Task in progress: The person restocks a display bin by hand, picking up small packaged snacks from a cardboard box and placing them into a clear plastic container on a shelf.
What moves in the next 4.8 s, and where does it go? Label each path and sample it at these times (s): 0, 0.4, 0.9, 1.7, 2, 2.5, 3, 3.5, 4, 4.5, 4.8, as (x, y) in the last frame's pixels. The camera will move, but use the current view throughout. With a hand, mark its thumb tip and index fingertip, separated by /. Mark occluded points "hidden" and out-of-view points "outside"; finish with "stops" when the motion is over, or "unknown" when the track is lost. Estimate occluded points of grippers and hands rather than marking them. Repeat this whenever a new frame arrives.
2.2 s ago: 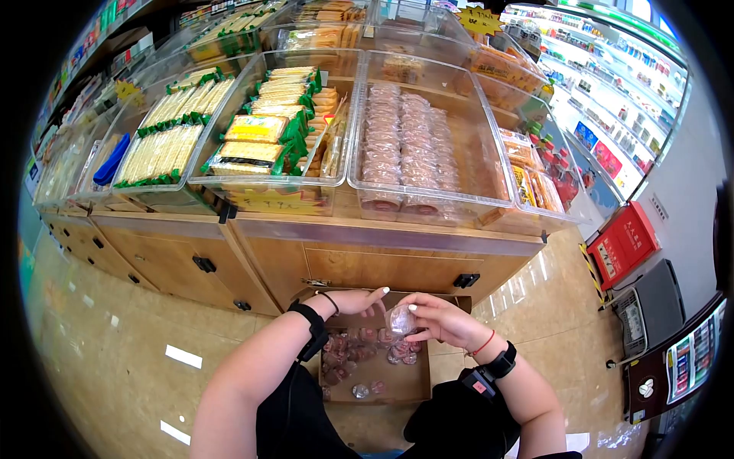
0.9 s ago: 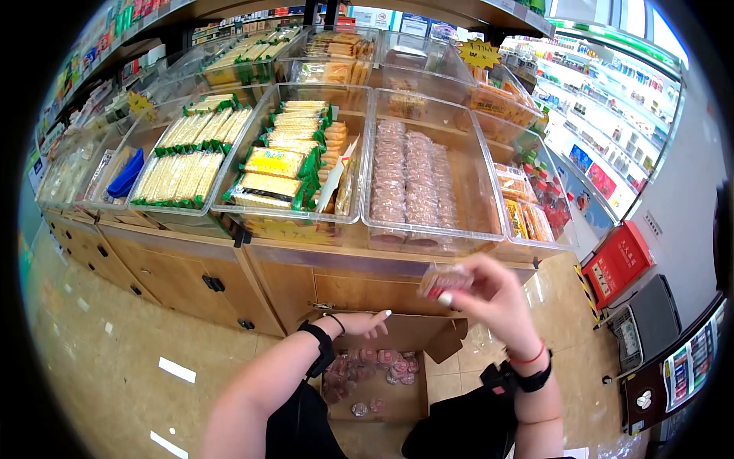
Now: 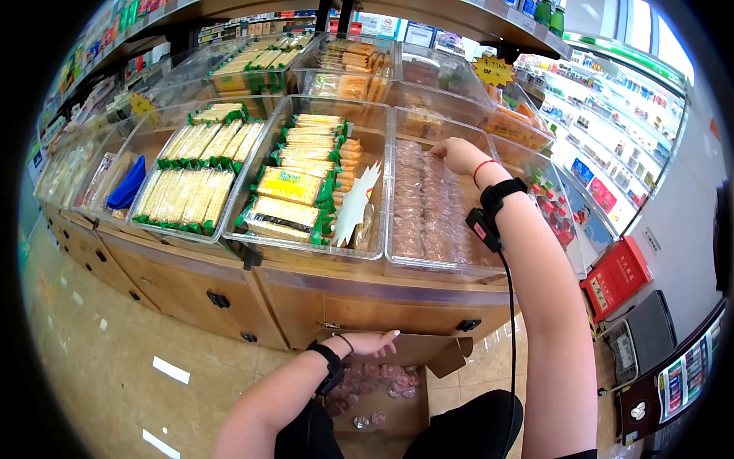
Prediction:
pink wrapped round snack: (378, 419) (378, 419) (378, 419) (371, 423) (376, 391) (433, 357) (441, 363) (484, 172) (436, 151) hidden hidden
right hand: (444, 159)/(428, 155) (463, 228)/(437, 213) (377, 393)/(374, 385) (365, 428)/(362, 424) (374, 388)/(367, 386) (438, 351)/(424, 349) (435, 359)/(429, 347) (488, 168)/(484, 146) (442, 151)/(433, 144) (459, 143)/(442, 132) (379, 403)/(381, 401)

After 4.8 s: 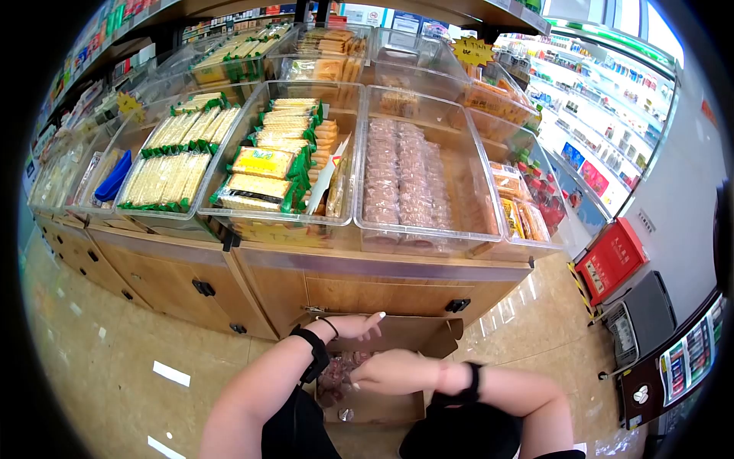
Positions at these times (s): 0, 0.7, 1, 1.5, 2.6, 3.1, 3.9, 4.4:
pink wrapped round snack: (346, 414) (346, 414) (346, 402) (346, 381) (425, 328) (430, 320) (462, 227) hidden
right hand: (361, 385)/(364, 384) (338, 419)/(342, 412) (330, 416)/(337, 408) (351, 379)/(346, 375) (429, 310)/(401, 315) (426, 331)/(424, 322) (476, 224)/(471, 213) (462, 228)/(463, 227)

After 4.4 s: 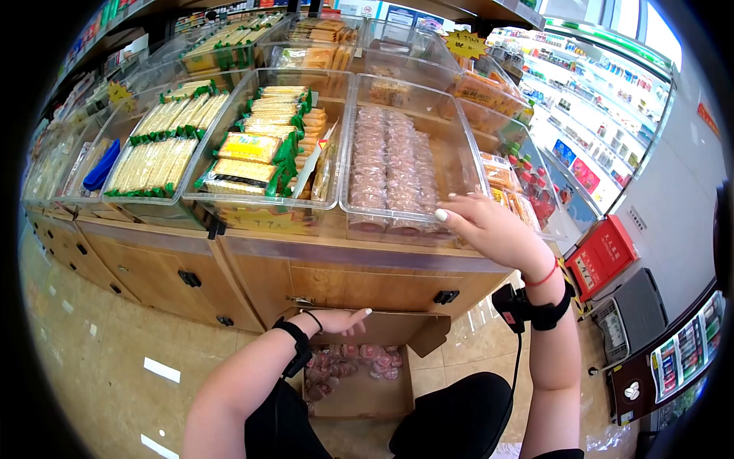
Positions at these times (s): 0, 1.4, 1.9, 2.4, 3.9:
pink wrapped round snack: hidden hidden (359, 390) (364, 348) (439, 214)
right hand: (451, 214)/(452, 214) (373, 375)/(379, 365) (357, 396)/(356, 388) (372, 335)/(358, 341) (456, 209)/(439, 210)

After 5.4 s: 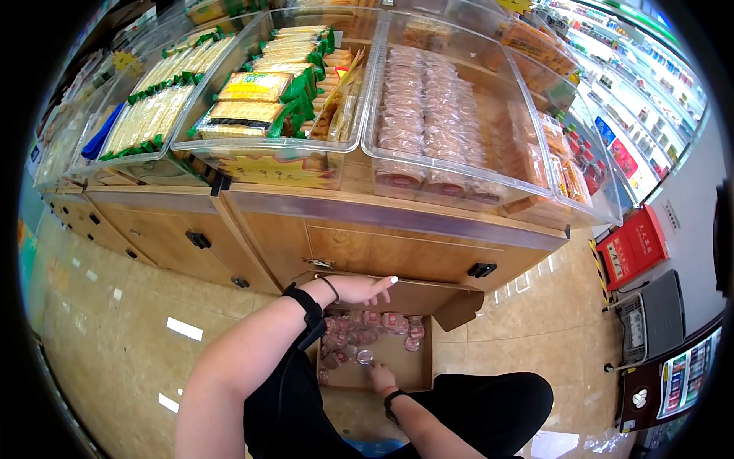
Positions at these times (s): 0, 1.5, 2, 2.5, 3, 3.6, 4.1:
pink wrapped round snack: (375, 366) (433, 307) (510, 138) hidden hidden hidden hidden
pink wrapped round snack: hidden (379, 378) (379, 378) (379, 378) (379, 378) (374, 368) (369, 352)
right hand: (370, 377)/(368, 366) (440, 312)/(437, 296) (529, 144)/(516, 127) (520, 149)/(497, 144) (379, 343)/(377, 340) (366, 379)/(368, 366) (369, 353)/(363, 347)

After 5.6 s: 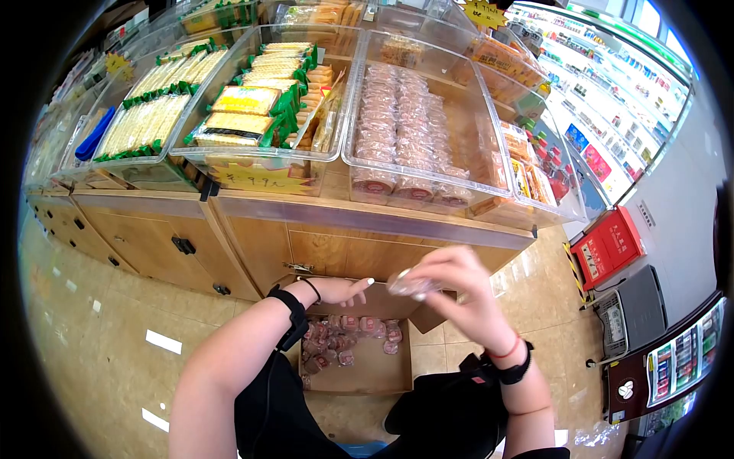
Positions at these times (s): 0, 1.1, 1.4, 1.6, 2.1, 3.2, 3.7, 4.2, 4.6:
pink wrapped round snack: hidden hidden hidden hidden (361, 389) (352, 388) (384, 319) (407, 309) (504, 182)
right hand: (428, 293)/(417, 274) (437, 268)/(412, 271) (363, 335)/(360, 334) (366, 359)/(364, 354) (353, 389)/(357, 385) (353, 391)/(349, 386) (399, 317)/(385, 311) (411, 315)/(405, 297) (518, 206)/(533, 178)

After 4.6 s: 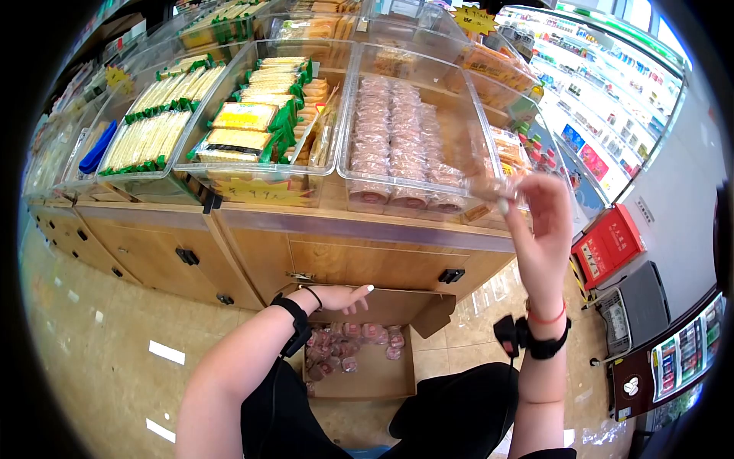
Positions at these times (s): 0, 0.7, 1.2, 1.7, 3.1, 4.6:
pink wrapped round snack: (491, 188) (445, 164) hidden hidden hidden hidden
pink wrapped round snack: hidden hidden hidden hidden (377, 333) (462, 137)
left hand: (371, 286)/(365, 309) (371, 288)/(363, 310) (372, 286)/(364, 309) (373, 273)/(368, 297) (380, 274)/(372, 296) (374, 278)/(372, 297)
right hand: (505, 211)/(519, 183) (468, 159)/(455, 158) (476, 178)/(457, 162) (384, 330)/(381, 328) (377, 337)/(385, 328) (478, 133)/(474, 117)

